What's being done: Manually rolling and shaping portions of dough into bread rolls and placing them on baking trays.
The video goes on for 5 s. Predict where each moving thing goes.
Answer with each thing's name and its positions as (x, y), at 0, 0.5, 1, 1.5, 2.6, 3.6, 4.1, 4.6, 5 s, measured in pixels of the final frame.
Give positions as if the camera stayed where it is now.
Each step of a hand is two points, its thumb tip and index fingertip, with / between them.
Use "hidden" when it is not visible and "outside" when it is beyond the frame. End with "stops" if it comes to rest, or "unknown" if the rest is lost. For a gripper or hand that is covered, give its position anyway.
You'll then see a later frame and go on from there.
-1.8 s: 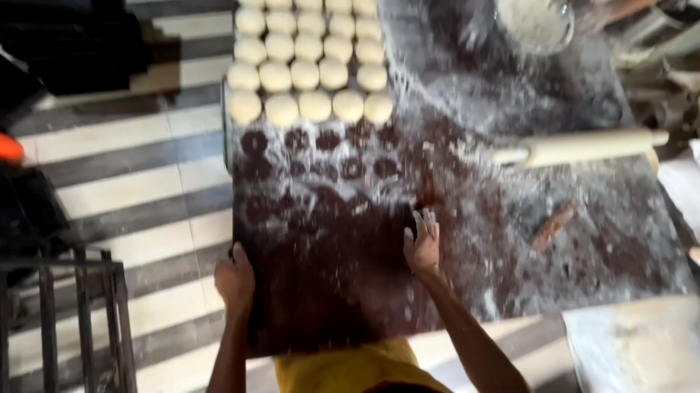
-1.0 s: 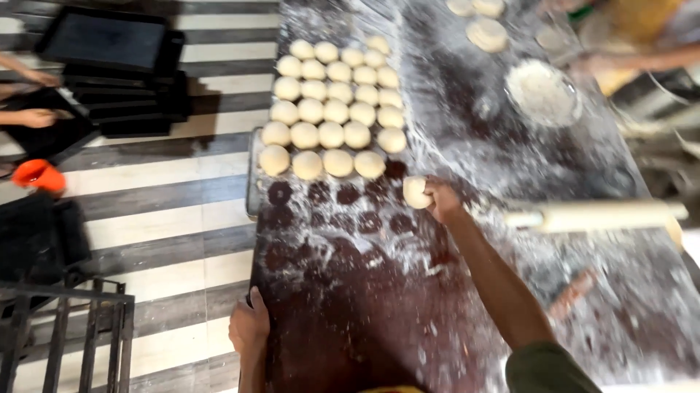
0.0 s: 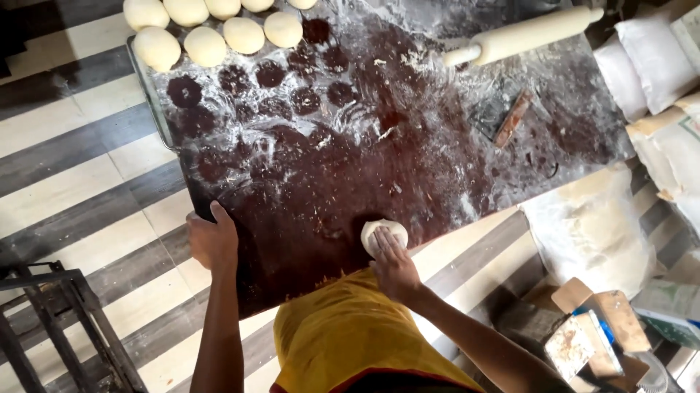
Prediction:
pale dough piece: (384, 237) (388, 225) (388, 222) (384, 211) (372, 207) (372, 228) (374, 202) (366, 188) (365, 214)
left hand: (216, 203)/(196, 216) (216, 203)/(196, 218) (216, 205)/(183, 221) (216, 205)/(185, 221) (299, 229)/(294, 212) (383, 265)/(377, 232) (381, 238)/(361, 201) (375, 199)/(356, 167) (375, 250)/(358, 220)
right hand: (373, 264)/(373, 235) (367, 242)/(376, 211) (367, 237)/(377, 205) (366, 235)/(376, 201) (346, 217)/(361, 185) (376, 261)/(365, 243) (365, 245)/(379, 199) (374, 209)/(366, 167) (366, 251)/(364, 215)

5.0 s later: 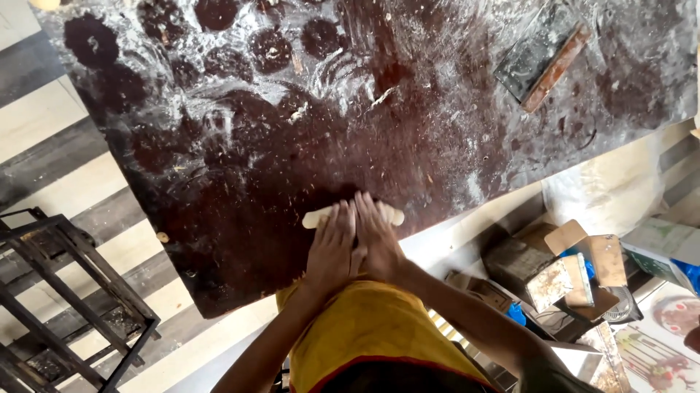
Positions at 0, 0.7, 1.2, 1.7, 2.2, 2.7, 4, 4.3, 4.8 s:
pale dough piece: (353, 214) (352, 215) (346, 151) (351, 212) (354, 149) (353, 210) (361, 217) (359, 220) (365, 225)
left hand: (364, 246)/(347, 209) (359, 265)/(344, 221) (343, 123)/(304, 93) (353, 280)/(345, 239) (289, 249)/(268, 225) (302, 254)/(285, 227) (347, 252)/(346, 233) (322, 254)/(311, 234) (284, 225)/(277, 211)
right hand: (356, 240)/(354, 202) (363, 254)/(371, 218) (337, 119)/(365, 76) (365, 249)/(362, 218) (307, 110)/(334, 68) (331, 256)/(328, 228) (372, 240)/(358, 226) (386, 215)/(379, 198) (322, 104)/(329, 65)

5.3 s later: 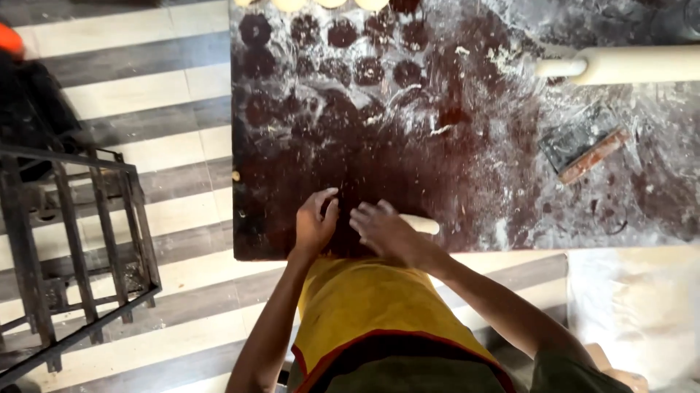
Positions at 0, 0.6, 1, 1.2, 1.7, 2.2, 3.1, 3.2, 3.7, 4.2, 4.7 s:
pale dough piece: (400, 223) (404, 191) (399, 216) (399, 218) (406, 194) (396, 204) (393, 205) (399, 182) (399, 197) (399, 177) (404, 186)
left hand: (334, 200)/(333, 188) (337, 208)/(340, 197) (360, 242)/(368, 231) (391, 268)/(400, 241) (401, 213)/(397, 175) (401, 228)/(391, 194) (400, 237)/(392, 199) (407, 192)/(395, 156) (393, 231)/(396, 193) (323, 208)/(311, 182) (322, 204)/(312, 179)
right hand: (363, 243)/(349, 219) (372, 176)/(390, 150) (380, 252)/(387, 226) (409, 252)/(408, 226) (400, 211)/(417, 178) (388, 226)/(401, 193) (390, 226)/(405, 195) (403, 178)/(426, 150) (400, 218)/(419, 190) (375, 162)/(399, 135) (373, 185)/(392, 159)

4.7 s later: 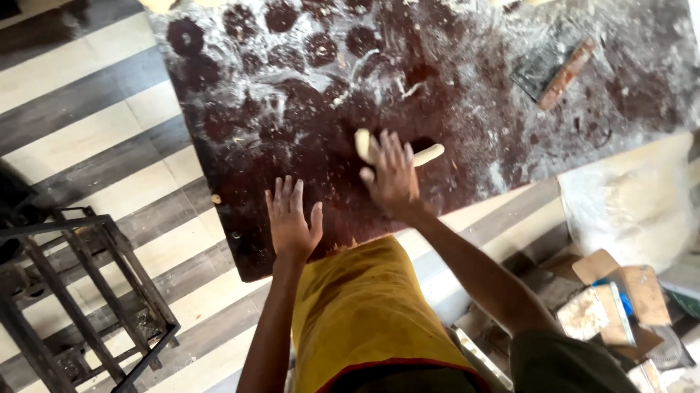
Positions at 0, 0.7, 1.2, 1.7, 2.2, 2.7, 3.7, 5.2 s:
pale dough piece: (394, 159) (390, 192) (378, 188) (375, 161) (378, 127) (381, 200) (387, 198) (382, 149)
left hand: (318, 202)/(300, 180) (356, 199)/(356, 189) (380, 218)/(370, 190) (373, 180)/(360, 145) (370, 116)/(339, 86) (379, 253)/(371, 219) (342, 225)/(332, 194) (377, 153)/(356, 120)
right hand: (363, 168)/(375, 135) (424, 195)/(425, 185) (387, 206)/(386, 182) (385, 159)/(397, 124) (390, 94)/(413, 63) (401, 233)/(400, 204) (382, 228)/(376, 202) (387, 131)/(407, 100)

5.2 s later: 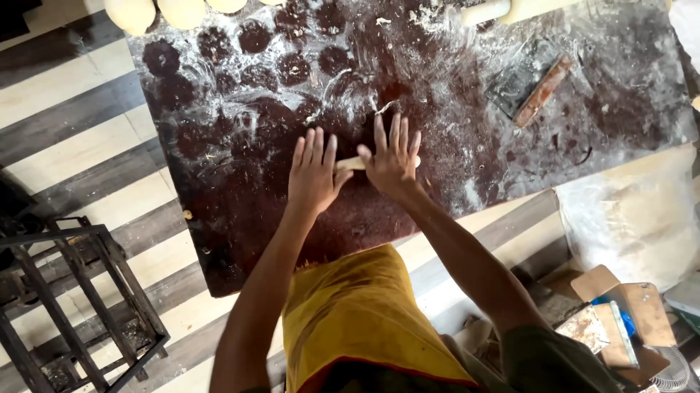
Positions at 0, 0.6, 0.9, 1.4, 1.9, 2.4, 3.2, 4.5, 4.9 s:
pale dough piece: (355, 164) (358, 207) (356, 203) (353, 204) (363, 244) outside (413, 380) (413, 373) (423, 379)
left hand: (350, 168)/(329, 136) (342, 243)/(344, 219) (320, 203)/(318, 177) (321, 206)/(318, 197) (320, 218)/(326, 204) (390, 380)/(396, 374) (423, 384)/(426, 387) unknown
right hand: (360, 146)/(381, 116) (374, 244)/(370, 219) (396, 216)/(411, 186) (388, 213)/(392, 201) (407, 286)/(412, 283) outside (401, 374)/(401, 376) (408, 371)/(409, 376) (423, 375)/(424, 387)

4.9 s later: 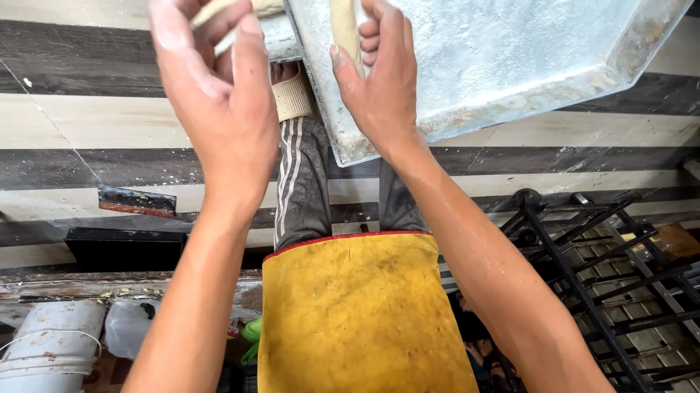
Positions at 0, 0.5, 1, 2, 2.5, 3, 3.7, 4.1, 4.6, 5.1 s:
pale dough piece: (345, 27) (353, 49) (349, 39) (299, 211) hidden hidden hidden hidden hidden hidden
left hand: (249, 24)/outside (247, 105)/(206, 64) (236, 135)/(204, 105) (213, 306)/(246, 253) outside outside outside stops
right hand: (337, 54)/(363, 6) (359, 112)/(371, 79) (334, 19)/outside (386, 267)/(345, 268) unknown

